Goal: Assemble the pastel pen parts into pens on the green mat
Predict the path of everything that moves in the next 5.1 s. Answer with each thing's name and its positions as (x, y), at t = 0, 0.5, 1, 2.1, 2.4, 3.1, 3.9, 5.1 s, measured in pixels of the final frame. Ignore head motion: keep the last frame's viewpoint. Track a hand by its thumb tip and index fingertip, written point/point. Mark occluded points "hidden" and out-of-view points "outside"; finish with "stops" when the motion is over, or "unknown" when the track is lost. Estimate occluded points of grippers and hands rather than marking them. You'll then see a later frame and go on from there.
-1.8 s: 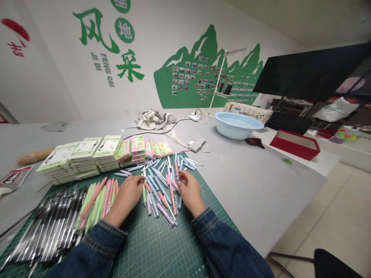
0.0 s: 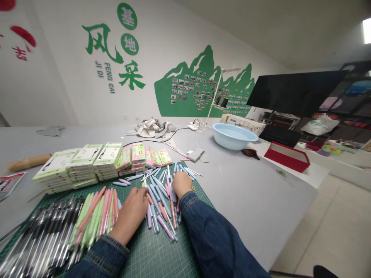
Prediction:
coral pink pen: (175, 179) (171, 181) (161, 195) (161, 195) (162, 194) (162, 191) (161, 203) (172, 196)
left hand: (147, 195)/(149, 192) (153, 189)/(156, 182) (157, 185)/(157, 179) (151, 190)/(151, 188) (150, 190)/(151, 188) (160, 191)/(159, 176) (161, 192)/(160, 187) (150, 197)/(149, 200)
right hand: (175, 175)/(176, 178) (171, 182)/(170, 182) (165, 196)/(163, 194) (167, 196)/(159, 199) (167, 196)/(160, 199) (171, 191)/(168, 185) (164, 200)/(160, 193) (169, 197)/(166, 191)

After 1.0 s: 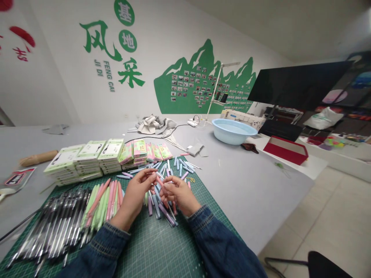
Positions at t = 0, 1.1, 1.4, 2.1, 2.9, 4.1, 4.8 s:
coral pink pen: (161, 184) (162, 185) (162, 184) (162, 180) (162, 191) (172, 185) (166, 187)
white pen refill: hidden hidden hidden hidden hidden (151, 181) (157, 168)
left hand: (157, 175)/(158, 171) (152, 181)/(152, 178) (151, 181)/(152, 178) (160, 180)/(159, 166) (161, 180)/(160, 177) (152, 188)/(151, 190) (163, 169)/(161, 170)
right hand: (165, 184)/(163, 183) (166, 185)/(160, 187) (167, 185)/(161, 187) (170, 180)/(168, 175) (164, 188)/(161, 182) (168, 186)/(167, 181) (163, 192)/(161, 186)

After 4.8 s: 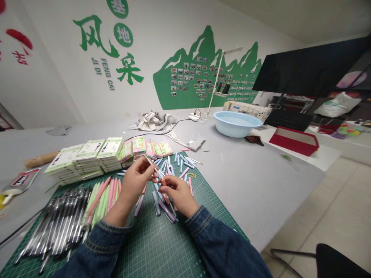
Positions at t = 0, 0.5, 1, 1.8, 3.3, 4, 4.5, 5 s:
white pen refill: (152, 165) (161, 174) (158, 178) hidden hidden hidden hidden hidden
left hand: (159, 166)/(157, 168) (161, 171)/(161, 173) (158, 172)/(158, 175) (148, 182)/(146, 184) (160, 173)/(158, 174) (158, 171)/(160, 169) stops
right hand: (161, 189)/(159, 183) (160, 189)/(158, 184) (159, 187)/(155, 185) (162, 184)/(158, 180) (160, 186)/(163, 185) (163, 181)/(157, 188) stops

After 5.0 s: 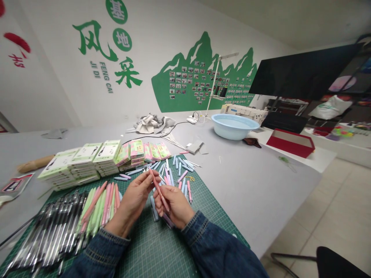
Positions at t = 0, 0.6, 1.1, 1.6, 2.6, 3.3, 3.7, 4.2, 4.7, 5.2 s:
coral pink pen: (159, 192) (158, 189) (151, 182) (144, 182) hidden (116, 198) stops
pastel green pen: hidden hidden hidden hidden (137, 192) (149, 192) (152, 190) (153, 185) (148, 194) (147, 186)
left hand: (155, 176)/(157, 173) (149, 174)/(151, 172) (142, 174)/(144, 172) (135, 168)/(138, 169) (128, 188)/(127, 184) (150, 190)/(147, 192) (155, 187)/(153, 192) (151, 176)/(154, 177) (148, 191)/(152, 190) (139, 172)/(143, 173)
right hand: (161, 186)/(156, 195) (163, 183)/(152, 191) (161, 188)/(156, 184) (158, 193)/(154, 177) (173, 181)/(172, 180) (179, 178)/(179, 176) (167, 186)/(166, 184) (155, 198)/(157, 198) (151, 210)/(149, 203) (157, 197)/(152, 190)

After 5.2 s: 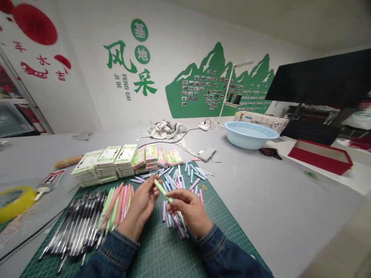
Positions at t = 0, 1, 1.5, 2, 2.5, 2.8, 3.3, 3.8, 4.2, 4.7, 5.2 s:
pastel green pen: (163, 191) (109, 195) (106, 200) (104, 205) stops
lilac pen: hidden hidden hidden (185, 189) (182, 185) (180, 181) (171, 189) (169, 192) (168, 196) (151, 193) (129, 199)
left hand: (155, 176)/(158, 178) (112, 194)/(107, 200) unknown
right hand: (173, 202)/(168, 195) (190, 185)/(189, 184) (208, 179)/(207, 177) (203, 182)/(201, 179) (184, 192)/(183, 189) (183, 190)/(183, 188) (176, 196)/(175, 192) (171, 207)/(169, 198) (167, 219)/(164, 204) (157, 235)/(152, 208) (194, 183)/(192, 181)

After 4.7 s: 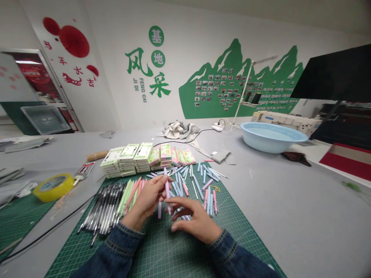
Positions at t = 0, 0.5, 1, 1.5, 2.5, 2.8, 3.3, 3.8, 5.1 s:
lilac pen: (167, 188) (146, 192) (129, 195) stops
coral pen barrel with clear end: (204, 228) (204, 228) (204, 228) (204, 228) (207, 232) (206, 220) (205, 196) (211, 201) (215, 194)
lilac pen barrel with clear end: hidden (190, 220) (190, 220) (190, 220) (190, 220) (190, 220) (190, 220) (190, 220) (193, 208)
left hand: (166, 176)/(170, 180) (133, 183)/(127, 188) (179, 189)/(180, 183) (189, 194)/(189, 183) (187, 198)/(187, 198) (185, 196)/(186, 198) (179, 189)/(181, 189) (163, 179)/(164, 179) (197, 205)/(195, 206)
right hand: (172, 225)/(168, 200) (207, 182)/(205, 180) (202, 193)/(197, 188) (202, 201)/(199, 199) (203, 213)/(203, 214) (199, 214)/(201, 217) (204, 193)/(203, 192) (207, 187)/(208, 185) (212, 187)/(214, 185)

